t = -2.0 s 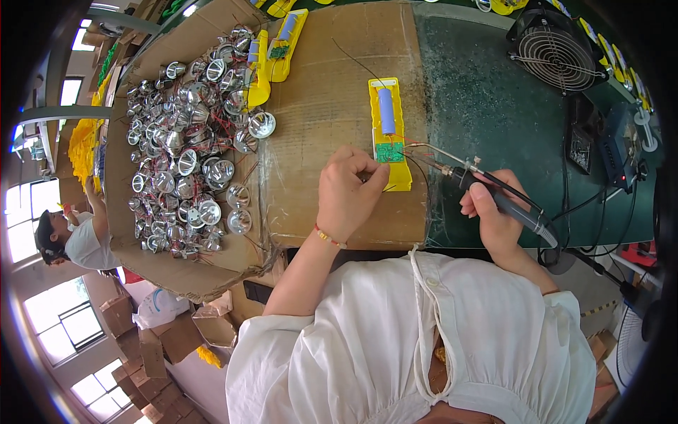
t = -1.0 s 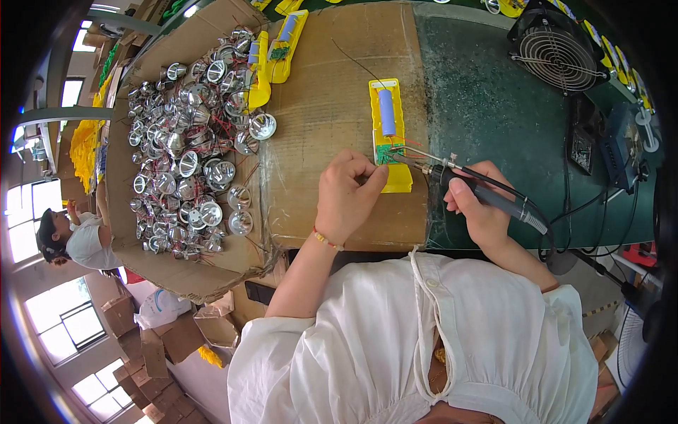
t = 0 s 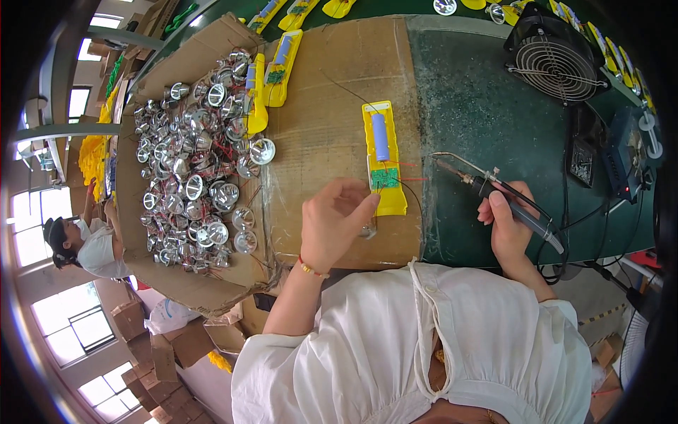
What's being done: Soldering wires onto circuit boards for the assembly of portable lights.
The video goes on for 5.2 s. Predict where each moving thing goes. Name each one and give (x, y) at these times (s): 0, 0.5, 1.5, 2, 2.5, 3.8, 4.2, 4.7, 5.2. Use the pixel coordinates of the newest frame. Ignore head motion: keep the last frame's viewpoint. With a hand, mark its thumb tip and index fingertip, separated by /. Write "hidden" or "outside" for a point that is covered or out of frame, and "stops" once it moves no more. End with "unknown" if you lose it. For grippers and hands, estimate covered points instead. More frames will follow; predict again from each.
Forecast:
soldering iron: (506, 205) (505, 197) (515, 192) (501, 213) (475, 202) (483, 205) (483, 210) (471, 207) (482, 207)
yellow light housing with battery and board: (382, 159) (405, 9) outside stops
silver reflector with wires: (368, 229) (390, 46) (430, 0) stops
silver reflector with wires: (262, 151) (260, 151) (256, 152) (324, 206) (359, 217) (361, 211) (362, 219) (360, 219) (356, 217)
left hand: (373, 196)/(368, 199) (393, 18)/(383, 23) (264, 159)/(250, 146) (316, 178)/(317, 176) (372, 169)/(366, 172) (374, 173)/(364, 171) (368, 179)/(368, 176) stops
right hand: (494, 190)/(495, 188) (490, 187)/(492, 185) (500, 180)/(499, 177) (482, 200)/(484, 195) (448, 190)/(451, 182) (463, 194)/(466, 189) (458, 198)/(462, 194) (441, 196)/(447, 190) (459, 194)/(465, 188)

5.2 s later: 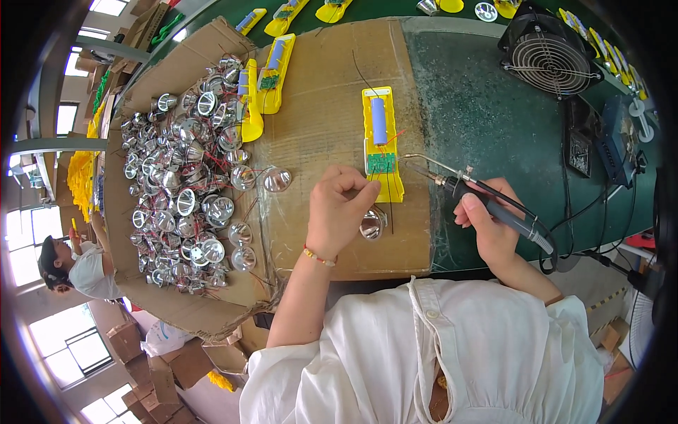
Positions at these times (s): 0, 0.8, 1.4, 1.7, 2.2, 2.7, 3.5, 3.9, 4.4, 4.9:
soldering iron: (489, 206) (507, 197) (516, 187) (517, 195) (505, 214) (477, 214) (478, 217) (486, 215) (483, 213) (470, 205)
yellow light housing with battery and board: (335, 7) outside (378, 113) (381, 151) stops
silver reflector with wires: (372, 224) (415, 4) stops
silver reflector with wires: (276, 179) (276, 179) (276, 179) (276, 177) (316, 211) (368, 233) (367, 230) (366, 231) (356, 220) hidden
left hand: (374, 184)/(368, 187) (377, 15)/(362, 10) (386, 153)/(369, 114) (280, 183)/(270, 176) (305, 176)/(307, 175) (371, 193)/(366, 194) (374, 194)/(368, 195) (374, 192)/(367, 195) (365, 187)/(360, 190) (372, 179)/(365, 188)
right hand: (467, 194)/(471, 188) (489, 188)/(493, 184) (498, 178)/(498, 172) (497, 180)/(495, 175) (484, 204)/(487, 198) (451, 207)/(456, 198) (449, 206)/(454, 200) (462, 204)/(466, 197) (454, 202)/(458, 195) (444, 194)/(447, 189)

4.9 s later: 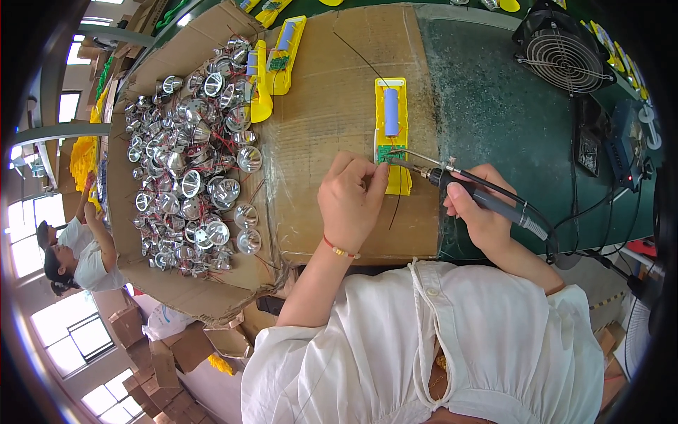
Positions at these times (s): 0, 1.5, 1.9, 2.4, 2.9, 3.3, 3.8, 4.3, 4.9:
soldering iron: (480, 195) (500, 201) (517, 191) (522, 201) (526, 191) (528, 189) (523, 212) (492, 205) (505, 200)
yellow light housing with battery and board: (392, 136) (392, 136) (390, 127) outside stops
yellow light housing with battery and board: (331, 2) (331, 2) (331, 2) outside (381, 54) (393, 133) stops
silver reflector with wires: (249, 159) (249, 159) (249, 159) (249, 159) (249, 159) (249, 159) (293, 192) hidden hidden
left hand: (382, 165)/(374, 173) (383, 165)/(372, 174) (392, 153)/(362, 168) outside (387, 82)/(372, 50) (241, 162)/(225, 167) (273, 164)/(278, 164) (385, 171)/(380, 171) (389, 171)/(382, 173)
right hand: (455, 183)/(458, 178) (473, 187)/(475, 180) (501, 177)/(502, 174) (500, 189)/(504, 185) (510, 179)/(511, 174) (514, 173)/(514, 169) (505, 196)/(508, 188) (468, 192)/(473, 186) (482, 183)/(482, 177)

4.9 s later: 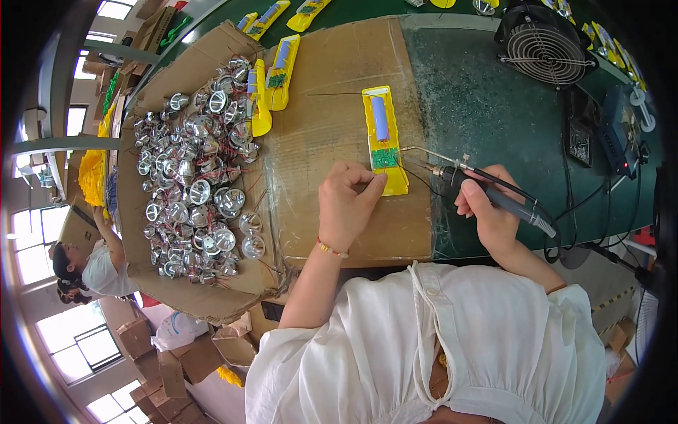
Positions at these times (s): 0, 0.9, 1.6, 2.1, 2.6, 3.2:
soldering iron: (492, 195) (477, 189) (483, 189) (519, 189) (510, 180) (511, 170)
yellow light housing with battery and board: (307, 13) (307, 13) (307, 13) (307, 13) outside (354, 109)
silver reflector with wires: hidden (370, 212) (369, 212) (388, 4) stops
left hand: (381, 177)/(376, 178) (377, 171)/(372, 177) (377, 169)/(371, 176) (361, 173)/(363, 174) outside (383, 132)/(368, 89)
right hand: (468, 181)/(468, 175) (446, 179)/(451, 176) (453, 176)/(457, 173) (498, 173)/(500, 170) (499, 175)/(501, 173) (499, 160)/(497, 160)

